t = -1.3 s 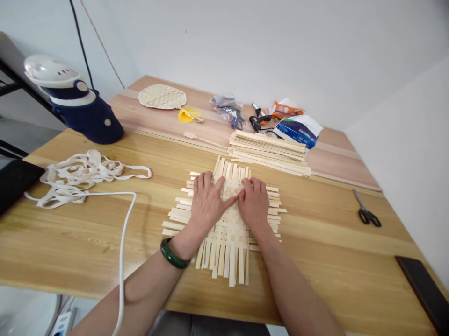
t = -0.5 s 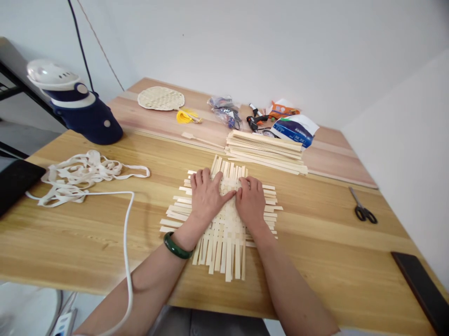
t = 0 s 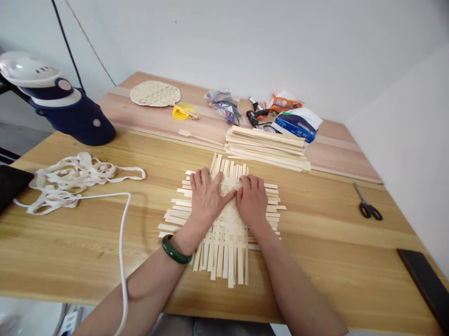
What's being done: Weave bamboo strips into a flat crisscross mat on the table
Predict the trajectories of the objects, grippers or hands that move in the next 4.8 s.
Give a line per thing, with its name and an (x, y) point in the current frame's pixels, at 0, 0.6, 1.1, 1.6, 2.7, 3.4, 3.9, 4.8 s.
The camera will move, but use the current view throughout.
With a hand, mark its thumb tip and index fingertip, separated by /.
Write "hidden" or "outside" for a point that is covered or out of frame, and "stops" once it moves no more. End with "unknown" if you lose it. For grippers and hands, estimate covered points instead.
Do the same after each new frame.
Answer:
left hand: (233, 190)/(221, 176) (233, 191)/(222, 178) (215, 189)/(212, 172) (220, 192)/(211, 175) (222, 193)/(210, 178) (221, 193)/(212, 177) (228, 233)/(224, 205) (231, 266)/(234, 229)
right hand: (243, 188)/(239, 180) (243, 189)/(238, 180) (247, 189)/(245, 179) (246, 188)/(244, 181) (245, 188)/(243, 182) (253, 187)/(250, 178) (259, 206)/(261, 189) (255, 217)/(258, 195)

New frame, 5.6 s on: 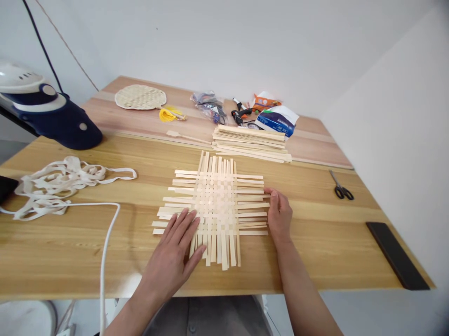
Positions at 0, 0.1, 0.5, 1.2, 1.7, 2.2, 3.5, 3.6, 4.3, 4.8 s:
left hand: (202, 245)/(204, 218) (202, 244)/(204, 218) (200, 242)/(205, 218) (199, 241)/(203, 218) (187, 239)/(191, 215) (191, 235)/(188, 210) (191, 235)/(185, 209) (188, 237)/(185, 212) (178, 230)/(163, 205) (173, 245)/(181, 232)
right hand: (276, 192)/(265, 191) (275, 193)/(265, 190) (274, 193)/(265, 191) (275, 192)/(267, 190) (276, 193)/(268, 189) (276, 193)/(268, 189) (276, 193)/(270, 188) (281, 191)/(276, 185) (240, 245)/(241, 260) (263, 241)/(263, 247)

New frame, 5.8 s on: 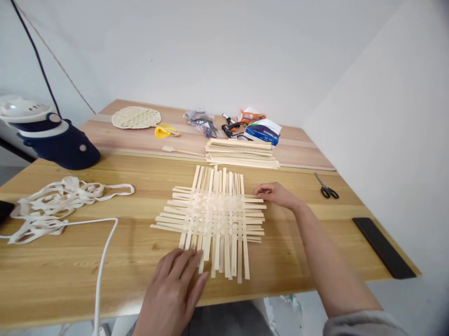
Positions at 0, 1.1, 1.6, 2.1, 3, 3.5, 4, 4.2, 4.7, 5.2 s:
single long bamboo strip: hidden hidden hidden hidden (242, 161) (248, 189) (242, 252) (248, 269) (296, 254) (294, 244)
left hand: (204, 275)/(204, 255) (211, 213)/(198, 194) (215, 221)/(202, 197) (215, 221)/(201, 197) (215, 220)/(201, 198) (203, 215)/(204, 199) (208, 242)/(210, 255) (217, 257)/(218, 274) (200, 268)/(207, 261) (215, 244)/(221, 232)
right hand: (257, 196)/(255, 198) (218, 213)/(217, 194) (238, 187)/(235, 180) (241, 166)/(239, 166) (244, 162)/(242, 163) (247, 190)/(247, 190) (241, 245)/(237, 243) (230, 261)/(229, 267) (266, 217)/(267, 230) (268, 214)/(263, 221)

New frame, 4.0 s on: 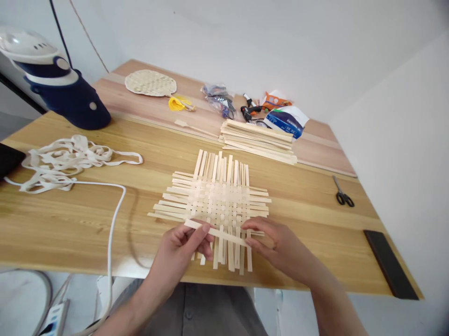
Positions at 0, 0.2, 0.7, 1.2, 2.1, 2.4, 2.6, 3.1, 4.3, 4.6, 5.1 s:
woven bamboo strip mat: (218, 203) (218, 203) (218, 203) (218, 205) (218, 219) stops
single long bamboo strip: (247, 244) (252, 262) (303, 256) (302, 246) (298, 231) (303, 232) (306, 218) (315, 214) (290, 202) (291, 199) (282, 200)
left hand: (213, 227)/(213, 240) (221, 243)/(219, 259) (202, 250)/(210, 245) (219, 229)/(227, 219) (214, 252)/(224, 233) (214, 253)/(224, 253) (235, 273)/(238, 283) (252, 226)/(258, 227) (233, 201)/(242, 200) (234, 201)/(242, 200) (235, 202)/(243, 194)
right hand: (247, 236)/(242, 233) (234, 250)/(230, 255) (277, 213)/(274, 225) (279, 210)/(271, 215) (276, 196)/(274, 200) (279, 196)/(275, 200) (279, 195)/(276, 203) (273, 196)/(275, 204) (260, 196)/(257, 199) (254, 195)/(254, 199) (256, 197)/(252, 197)

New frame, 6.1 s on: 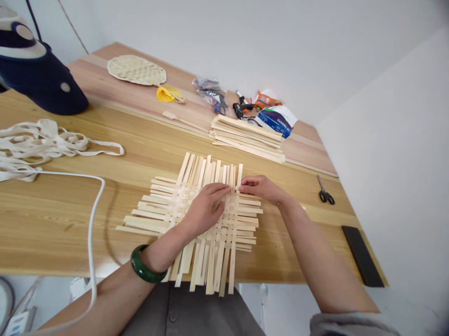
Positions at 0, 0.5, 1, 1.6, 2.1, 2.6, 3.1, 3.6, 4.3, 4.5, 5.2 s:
single long bamboo strip: (267, 195) (266, 195) (268, 196) (270, 196) (274, 195) (259, 192) (259, 193) (258, 193) (259, 193) stops
left hand: (222, 201)/(234, 189) (223, 204)/(236, 190) (223, 206)/(235, 192) (222, 204)/(233, 197) (220, 200)/(230, 197) (220, 199)/(229, 199) (219, 198)/(229, 200) (219, 198)/(229, 200) (220, 198)/(229, 200) (220, 198)/(229, 199) (218, 197)/(229, 196)
right hand: (237, 190)/(241, 192) (238, 191)/(242, 194) (240, 192)/(237, 191) (246, 193)/(245, 194) (245, 190)/(244, 193) (237, 174)/(233, 171) (233, 171)/(231, 171) (231, 172)/(228, 171) (230, 168)/(227, 170) (228, 167)/(226, 170) (233, 168)/(226, 167)

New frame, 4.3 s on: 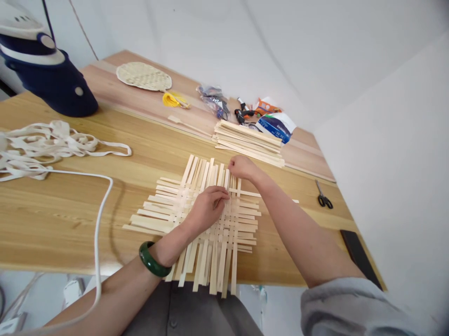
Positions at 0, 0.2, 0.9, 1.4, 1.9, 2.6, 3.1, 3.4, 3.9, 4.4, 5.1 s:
single long bamboo strip: (260, 195) (261, 195) (263, 195) (261, 192) (261, 192) (261, 192) (261, 192) (261, 192) (261, 192) (268, 208) (287, 208)
left hand: (223, 199)/(232, 201) (222, 199)/(231, 201) (221, 198)/(231, 197) (222, 196)/(227, 180) (227, 188)/(229, 171) (226, 186)/(233, 179) (225, 187)/(230, 174) (227, 187)/(229, 177) (228, 186)/(229, 176) (227, 188)/(229, 178) (229, 191)/(229, 177)
right hand: (232, 171)/(229, 173) (230, 169)/(229, 173) (236, 171)/(228, 170) (232, 164)/(226, 169) (232, 167)/(227, 171) (248, 178)/(240, 175) (230, 177)/(231, 179) (231, 174)/(233, 178) (238, 170)/(237, 172) (250, 196)/(252, 199) (256, 196)/(257, 199)

